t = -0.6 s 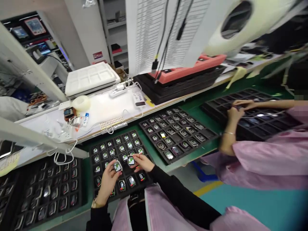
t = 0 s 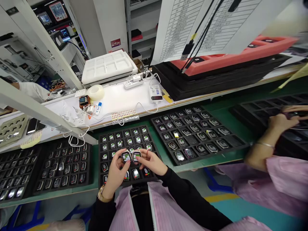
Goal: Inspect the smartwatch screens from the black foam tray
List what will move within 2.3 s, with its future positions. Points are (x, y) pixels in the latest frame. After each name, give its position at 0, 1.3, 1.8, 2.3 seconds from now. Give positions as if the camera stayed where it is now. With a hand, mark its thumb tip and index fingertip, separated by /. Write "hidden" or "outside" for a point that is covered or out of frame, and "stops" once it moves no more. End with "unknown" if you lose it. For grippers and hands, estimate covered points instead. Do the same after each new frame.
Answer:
right hand: (135, 158)/(133, 152) (140, 153)/(136, 149) (137, 160)/(136, 151) (138, 156)/(137, 153)

